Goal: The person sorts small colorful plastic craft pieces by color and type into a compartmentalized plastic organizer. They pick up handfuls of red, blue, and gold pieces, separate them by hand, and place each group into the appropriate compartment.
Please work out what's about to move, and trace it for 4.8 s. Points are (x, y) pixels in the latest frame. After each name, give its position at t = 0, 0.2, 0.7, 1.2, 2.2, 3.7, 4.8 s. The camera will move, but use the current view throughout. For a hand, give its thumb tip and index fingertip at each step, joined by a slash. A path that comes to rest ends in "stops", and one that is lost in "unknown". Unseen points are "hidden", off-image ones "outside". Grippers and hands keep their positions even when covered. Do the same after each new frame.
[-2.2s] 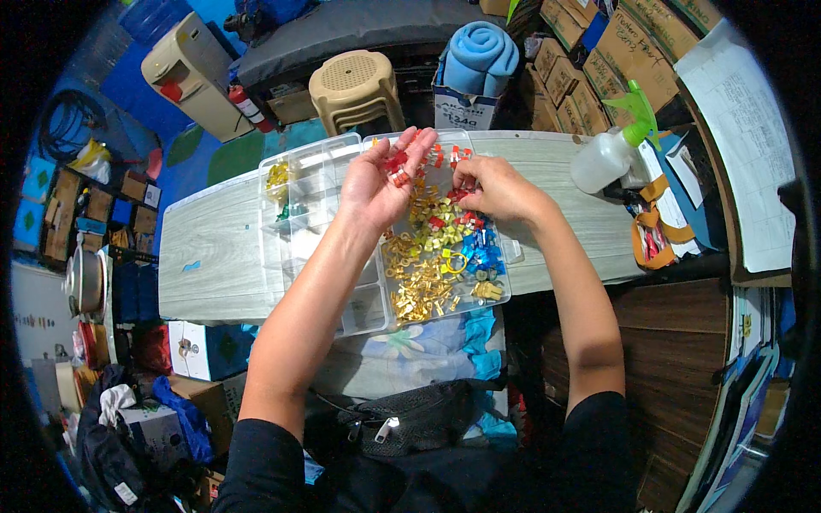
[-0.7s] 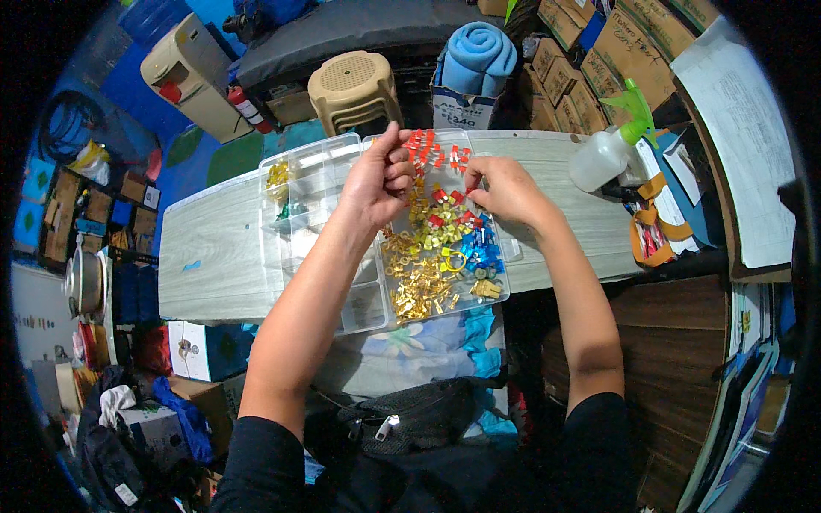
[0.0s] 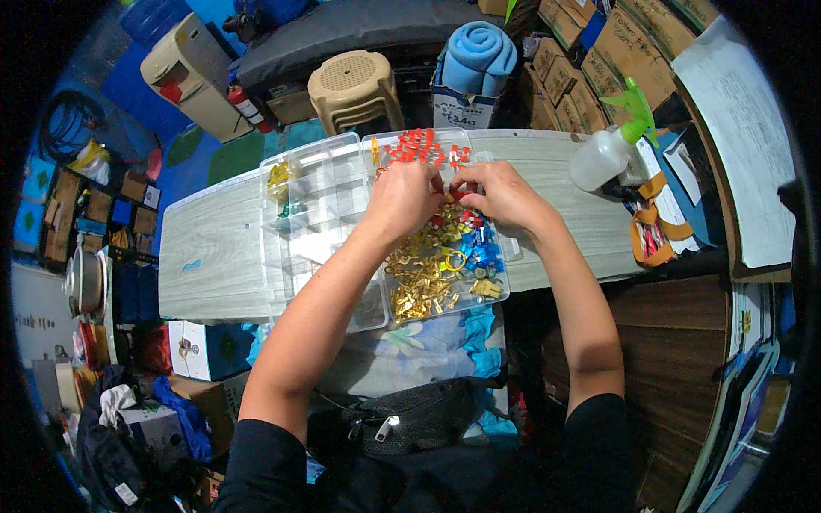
left hand: (440, 198)/(433, 188) (442, 176)/(435, 180) (393, 141)/(402, 145) (389, 138)/(395, 144) (385, 127)/(390, 140) (416, 133)/(435, 137) (417, 126)/(432, 130)
right hand: (466, 200)/(458, 186) (463, 204)/(467, 193) (447, 168)/(453, 157) (428, 168)/(441, 153) (481, 205)/(486, 201) (470, 187)/(484, 197) (472, 193)/(483, 184)

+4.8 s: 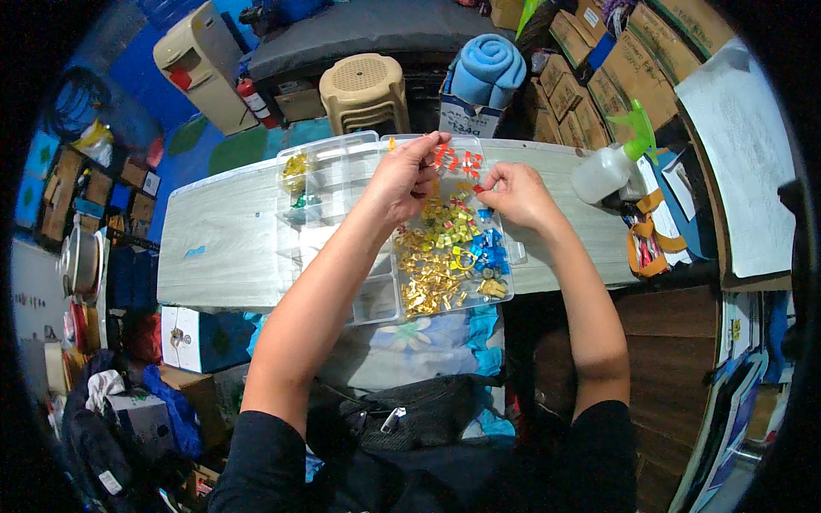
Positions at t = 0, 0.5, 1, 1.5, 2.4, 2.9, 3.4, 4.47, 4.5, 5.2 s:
bunch of small red plastic pieces: hidden (239, 211) (253, 226) (255, 225) (264, 231) (264, 227) (275, 224) (274, 234) (273, 234) (268, 229)
left hand: (436, 130)/(449, 135) (221, 178)/(227, 174) (232, 203)/(237, 198) (234, 200)/(245, 193) (234, 203)/(244, 199) (240, 208)/(246, 205) (252, 203)/(269, 184) (250, 212)/(259, 198) (250, 212)/(259, 198) (248, 211)/(255, 193)
right hand: (481, 199)/(491, 191) (342, 217)/(350, 208) (311, 221)/(312, 216) (310, 223)/(315, 217) (280, 235)/(282, 222) (282, 228)/(287, 219) (278, 229)/(276, 210) (277, 240)/(275, 225) (271, 242)/(269, 227) (288, 205)/(290, 200)

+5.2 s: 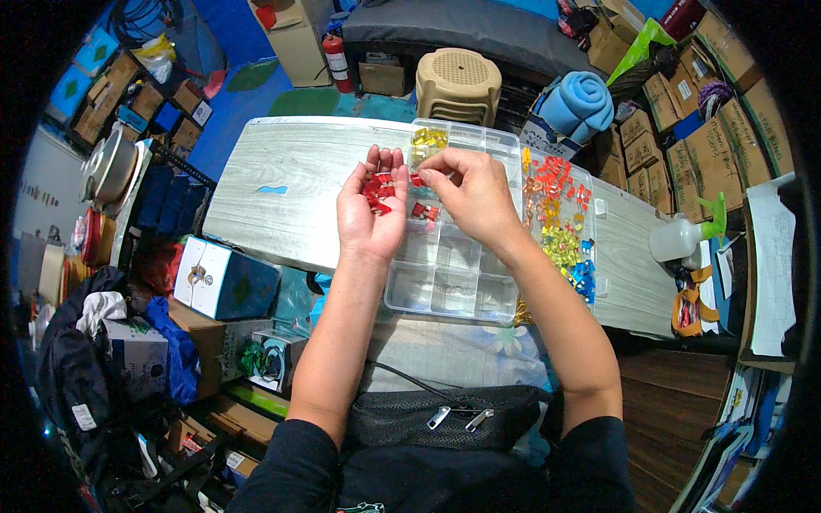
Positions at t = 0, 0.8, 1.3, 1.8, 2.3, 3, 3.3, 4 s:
left hand: (359, 165)/(375, 149) (361, 164)/(391, 140) (360, 164)/(391, 142) (366, 164)/(398, 140) (352, 167)/(380, 140) (355, 168)/(381, 139) (356, 167)/(382, 139) (350, 171)/(375, 142)
right hand: (423, 175)/(423, 170) (416, 186)/(414, 175) (414, 179)/(416, 168) (401, 198)/(409, 186) (425, 185)/(433, 184) (387, 216)/(399, 208) (391, 218)/(396, 207) (434, 196)/(430, 187)

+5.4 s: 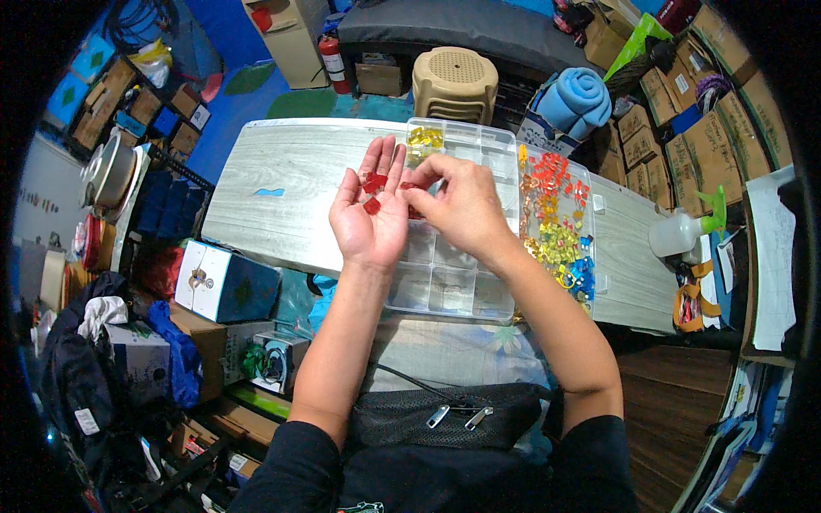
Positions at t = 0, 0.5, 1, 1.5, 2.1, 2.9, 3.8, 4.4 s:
bunch of small red plastic pieces: (373, 190) (376, 185) (376, 182) (377, 178) (386, 182) (420, 208) stops
left hand: (349, 169)/(377, 140) (359, 168)/(398, 139) (351, 170)/(384, 141) (361, 169)/(396, 142) (362, 167)/(395, 141) (379, 162)/(391, 139) (561, 213)/(573, 202) (559, 271)/(570, 240)
right hand: (407, 194)/(415, 184) (384, 211)/(378, 195) (414, 195)/(410, 184) (395, 197)/(398, 186) (391, 191)/(392, 175) (465, 157)/(462, 148) (576, 287)/(581, 251) (569, 283)/(576, 250)

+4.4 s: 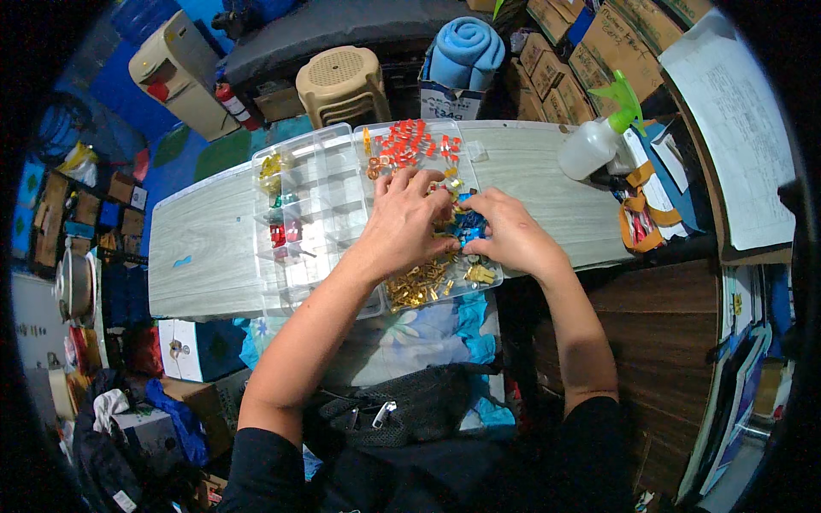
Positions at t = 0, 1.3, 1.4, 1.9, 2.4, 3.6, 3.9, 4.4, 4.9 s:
bunch of small blue plastic pieces: (470, 227) (455, 189) (429, 180) (381, 178) (384, 179) (397, 182) (391, 180) stops
left hand: (450, 240)/(448, 203) (392, 154)/(422, 154) (390, 152)/(424, 150) (377, 152)/(387, 151) (379, 153)/(391, 152) (391, 156)/(411, 154) (383, 152)/(397, 156) stops
right hand: (470, 247)/(466, 209) (449, 207)/(448, 193) (422, 198)/(419, 179) (488, 205)/(476, 187) (472, 238)/(470, 196) (401, 191)/(399, 174) (457, 220)/(473, 194) (447, 227)/(462, 201) (454, 229)/(464, 204)

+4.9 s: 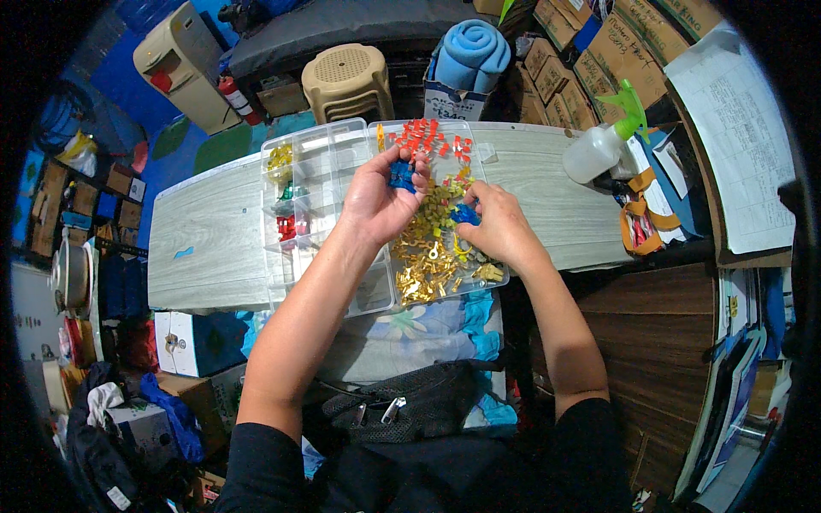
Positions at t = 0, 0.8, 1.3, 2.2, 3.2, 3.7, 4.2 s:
right hand: (461, 227)/(472, 202) (461, 187)/(464, 178) (467, 177)/(464, 163) (450, 183)/(457, 174) (473, 227)/(476, 196) (477, 222)/(476, 206) (462, 182)/(461, 168)

